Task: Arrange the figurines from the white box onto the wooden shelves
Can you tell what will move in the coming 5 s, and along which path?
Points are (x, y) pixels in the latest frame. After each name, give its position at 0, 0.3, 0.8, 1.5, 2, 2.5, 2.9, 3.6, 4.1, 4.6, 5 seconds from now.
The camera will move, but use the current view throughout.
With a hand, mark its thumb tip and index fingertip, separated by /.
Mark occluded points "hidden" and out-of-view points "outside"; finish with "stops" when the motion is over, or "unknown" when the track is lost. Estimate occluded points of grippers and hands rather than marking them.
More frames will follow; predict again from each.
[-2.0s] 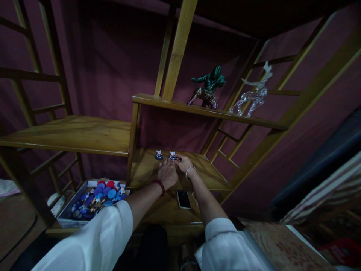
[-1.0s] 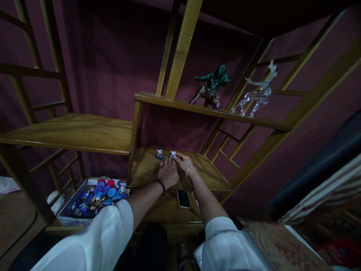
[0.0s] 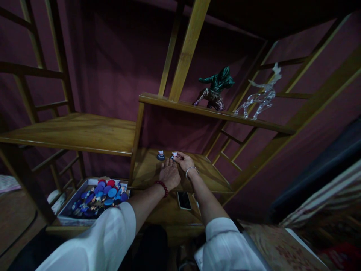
left hand: (176, 172)/(175, 162) (176, 172)/(175, 163) (177, 172)/(176, 163) (176, 172)/(176, 163) (176, 171)/(175, 162) (176, 171)/(175, 163) (176, 172)/(175, 163) (176, 173)/(177, 167) (177, 185)/(181, 179) (173, 198)/(180, 194) (163, 214)/(173, 204)
right hand: (174, 158)/(174, 153) (174, 158)/(173, 154) (174, 157)/(173, 154) (174, 158)/(174, 155) (175, 159)/(175, 155) (176, 160)/(175, 157) (176, 160)/(175, 158) (178, 163)/(178, 159) (180, 168)/(179, 165) (177, 177)/(176, 173) (170, 185)/(169, 181)

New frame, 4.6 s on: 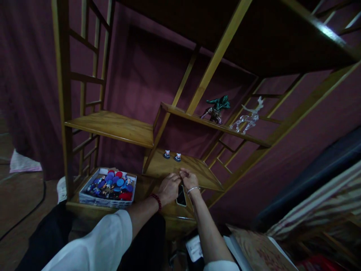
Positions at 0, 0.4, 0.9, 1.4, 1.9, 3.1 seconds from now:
left hand: (179, 186)/(184, 184) (171, 196)/(178, 190) (150, 201)/(157, 196) (127, 201)/(134, 196) (116, 194)/(116, 196) (107, 189)/(107, 188)
right hand: (181, 172)/(180, 169) (177, 176)/(175, 174) (154, 188)/(150, 186) (132, 193)/(127, 191) (122, 193)/(117, 191) (117, 192)/(116, 187)

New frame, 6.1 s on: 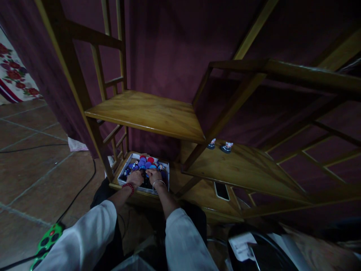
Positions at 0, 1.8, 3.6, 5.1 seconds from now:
left hand: (143, 176)/(144, 175) (137, 176)/(142, 177) (129, 177)/(129, 180) unknown
right hand: (148, 173)/(145, 171) (154, 180)/(150, 175) (154, 179)/(150, 178) (148, 185)/(145, 179)

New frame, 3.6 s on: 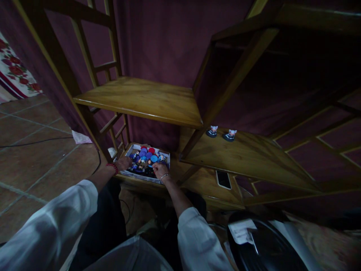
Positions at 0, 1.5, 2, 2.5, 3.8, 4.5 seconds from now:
right hand: (155, 168)/(151, 167) (148, 174)/(146, 168) (151, 171)/(148, 166) (151, 169)/(149, 165) (152, 176)/(147, 174) (151, 176)/(148, 174)

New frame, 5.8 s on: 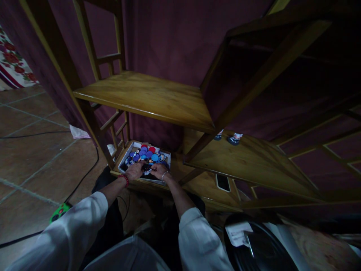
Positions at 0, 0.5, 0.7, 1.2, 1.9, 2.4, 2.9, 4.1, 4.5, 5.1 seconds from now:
right hand: (151, 173)/(150, 171) (152, 169)/(151, 172) (151, 169)/(151, 172) (151, 169)/(151, 172) (156, 172)/(153, 173) (159, 169)/(157, 169) (161, 171)/(156, 167) (159, 174)/(155, 173) (161, 170)/(158, 161) unknown

